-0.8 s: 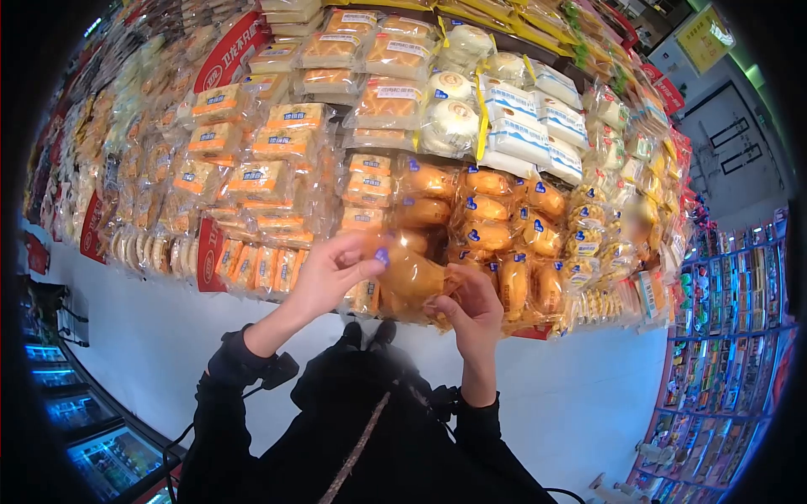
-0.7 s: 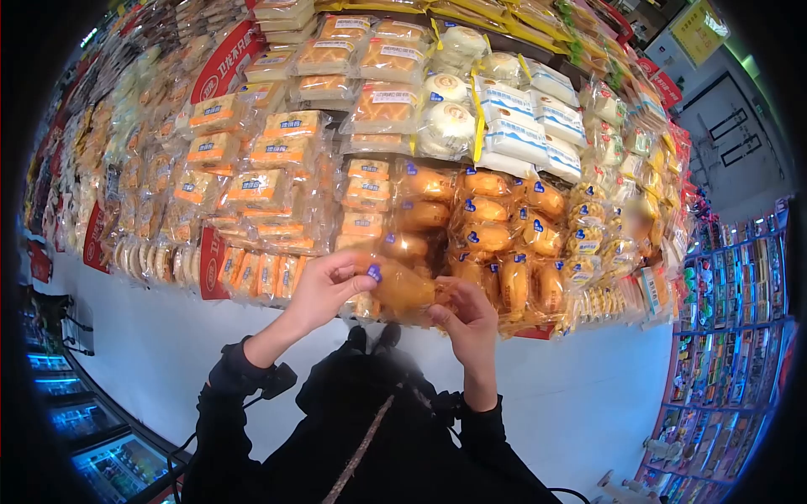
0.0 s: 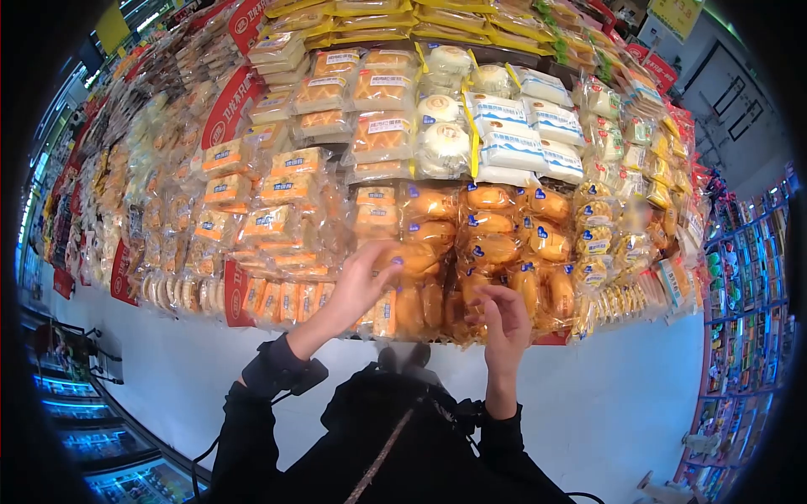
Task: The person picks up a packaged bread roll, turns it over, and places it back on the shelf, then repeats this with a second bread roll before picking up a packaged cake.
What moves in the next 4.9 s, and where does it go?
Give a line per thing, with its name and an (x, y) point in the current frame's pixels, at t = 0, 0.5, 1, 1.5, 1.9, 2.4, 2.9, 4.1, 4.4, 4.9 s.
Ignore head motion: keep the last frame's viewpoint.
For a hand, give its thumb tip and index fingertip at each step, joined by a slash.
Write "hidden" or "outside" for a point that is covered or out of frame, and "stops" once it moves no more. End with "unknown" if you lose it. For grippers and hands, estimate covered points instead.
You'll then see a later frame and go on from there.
packaged golden bread roll: (414, 260) (428, 266) stops
left hand: (397, 267)/(394, 245) (413, 263)/(403, 258) (420, 270)/(401, 264) (412, 329)/(412, 289) (411, 322)/(412, 283) (351, 294)/(345, 274) (341, 309)/(333, 305) (293, 380)/(286, 374) (267, 377)/(257, 364) (215, 344)/(208, 332)
right hand: (488, 303)/(489, 286) (474, 305)/(477, 287) (464, 309)/(463, 293) (430, 328)/(432, 300) (429, 317)/(432, 293) (435, 306)/(438, 289) (421, 317)/(424, 302) (379, 380)/(378, 364) (349, 374)/(347, 358) (270, 346)/(270, 332)

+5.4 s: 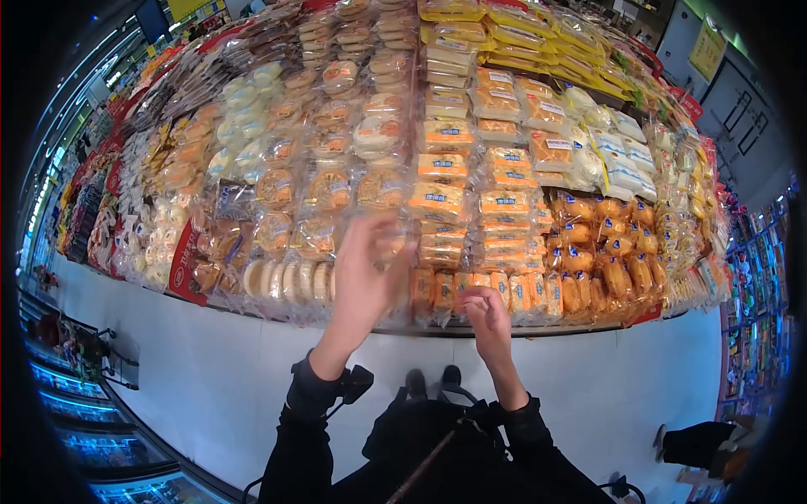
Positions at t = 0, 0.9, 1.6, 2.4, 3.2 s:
orange packaged cake with blue label: (438, 198) (436, 212) (458, 274) (459, 294) (451, 289)
left hand: (409, 248)/(392, 220) (426, 237)/(434, 192) (446, 304)/(437, 255) (453, 336)/(462, 318) (442, 312)/(444, 289)
right hand: (469, 308)/(466, 295) (493, 284)/(489, 272) (493, 274)/(483, 251) (494, 292)/(485, 277) (485, 297)/(475, 292)

